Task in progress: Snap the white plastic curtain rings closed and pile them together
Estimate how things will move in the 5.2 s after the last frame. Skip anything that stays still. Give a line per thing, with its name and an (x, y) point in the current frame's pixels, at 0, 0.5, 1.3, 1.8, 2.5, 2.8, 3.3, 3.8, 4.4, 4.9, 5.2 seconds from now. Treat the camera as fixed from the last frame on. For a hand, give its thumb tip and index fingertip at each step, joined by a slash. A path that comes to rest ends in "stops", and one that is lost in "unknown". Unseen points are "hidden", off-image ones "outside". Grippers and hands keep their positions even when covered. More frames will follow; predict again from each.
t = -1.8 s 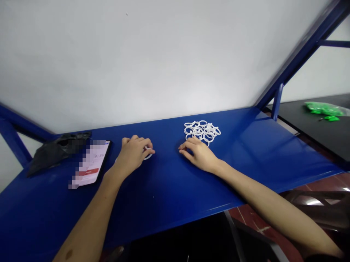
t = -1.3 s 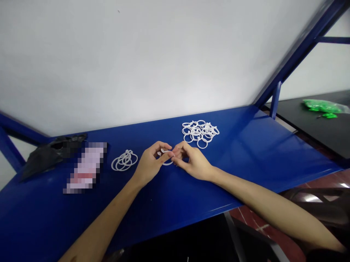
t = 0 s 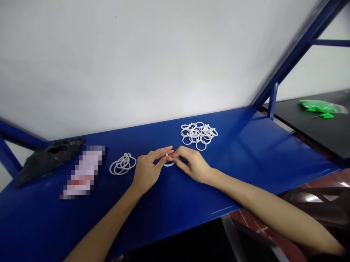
white plastic curtain ring: (168, 160) (201, 120) (206, 124) hidden hidden hidden hidden hidden hidden hidden hidden
white plastic curtain ring: hidden hidden hidden hidden (163, 157) (164, 156) (166, 154) (165, 150) (163, 149) (166, 154) (167, 156)
white plastic curtain ring: hidden hidden hidden hidden (159, 160) (158, 157) (155, 154) (153, 154) stops
left hand: (171, 155)/(172, 147) (128, 147)/(128, 141) (128, 154)/(132, 150) (140, 151)/(141, 153) (163, 153)/(164, 152) (163, 152)/(164, 151) (153, 148)/(157, 147) (151, 148)/(154, 147) (160, 147)/(164, 144) (164, 149)/(164, 149) (163, 152)/(165, 153)
right hand: (175, 160)/(173, 163) (202, 119)/(201, 119) (205, 121)/(204, 121) (170, 155)/(165, 149) (166, 158)/(167, 155) (164, 162)/(165, 153) (167, 159)/(164, 158) (167, 158)/(167, 157) (170, 152)/(168, 146) (169, 154)/(169, 156) (170, 157)/(169, 160)

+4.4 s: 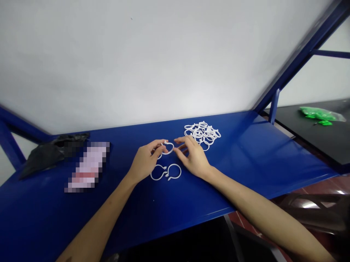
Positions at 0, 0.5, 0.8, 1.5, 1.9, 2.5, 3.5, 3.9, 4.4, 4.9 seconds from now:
white plastic curtain ring: (167, 148) (170, 153) (171, 154) (197, 132) (199, 133) (198, 133) hidden hidden hidden hidden
white plastic curtain ring: (174, 172) (174, 172) (174, 172) (174, 172) (174, 171) (176, 169) (169, 150) (170, 151) (169, 152) (170, 156)
left hand: (164, 145)/(168, 142) (169, 147)/(168, 147) (168, 150)/(169, 152) (170, 157)/(173, 154) (176, 167)/(177, 163) (175, 161)/(174, 164) (165, 143)/(165, 147) (166, 144)/(167, 143) (169, 146)/(168, 143) (169, 149)/(171, 148)
right hand: (174, 150)/(172, 145) (173, 152)/(173, 154) (175, 155)/(172, 158) (196, 131)/(194, 130) (201, 130)/(200, 132) (197, 132)/(196, 131) (173, 158)/(171, 157) (175, 154)/(173, 146) (174, 153)/(173, 149) (175, 158)/(171, 158)

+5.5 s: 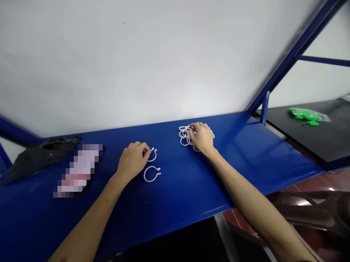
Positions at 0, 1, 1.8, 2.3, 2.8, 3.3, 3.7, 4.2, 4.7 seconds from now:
white plastic curtain ring: (150, 154) (166, 153) (164, 154) (198, 128) hidden hidden hidden hidden hidden
white plastic curtain ring: (151, 174) (151, 174) (151, 174) (152, 173) (163, 155) (166, 155) (167, 156) (191, 123) (191, 128)
left hand: (149, 150)/(148, 152) (162, 150)/(163, 150) (161, 151)/(162, 153) (155, 167)/(160, 166) (162, 152)/(160, 153) (163, 151)/(162, 152) (162, 153)/(163, 157) (163, 153)/(163, 144) (163, 153)/(164, 147)
right hand: (191, 128)/(190, 126) (169, 150)/(166, 150) (169, 154)/(165, 156) (201, 124)/(198, 122) (173, 147)/(171, 144) (170, 152)/(164, 154) (171, 154)/(164, 158) (192, 123)/(190, 122) (193, 123)/(192, 124)

